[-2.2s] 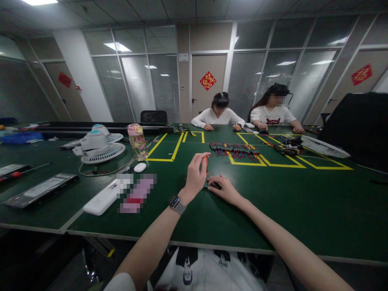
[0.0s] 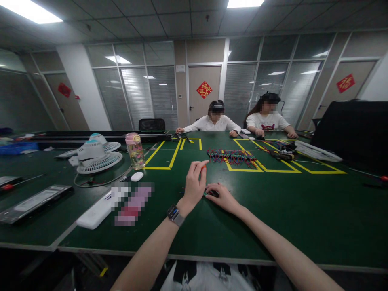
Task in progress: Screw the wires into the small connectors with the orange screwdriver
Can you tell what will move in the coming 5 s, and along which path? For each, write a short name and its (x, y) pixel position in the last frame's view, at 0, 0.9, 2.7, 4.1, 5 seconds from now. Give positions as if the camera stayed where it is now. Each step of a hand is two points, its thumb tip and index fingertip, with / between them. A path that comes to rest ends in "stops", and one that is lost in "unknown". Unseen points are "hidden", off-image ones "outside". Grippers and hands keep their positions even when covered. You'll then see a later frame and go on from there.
right hand: (207, 196)/(206, 195) (207, 196)/(206, 195) (241, 190)/(230, 175) (207, 198)/(205, 194) (207, 197)/(205, 194)

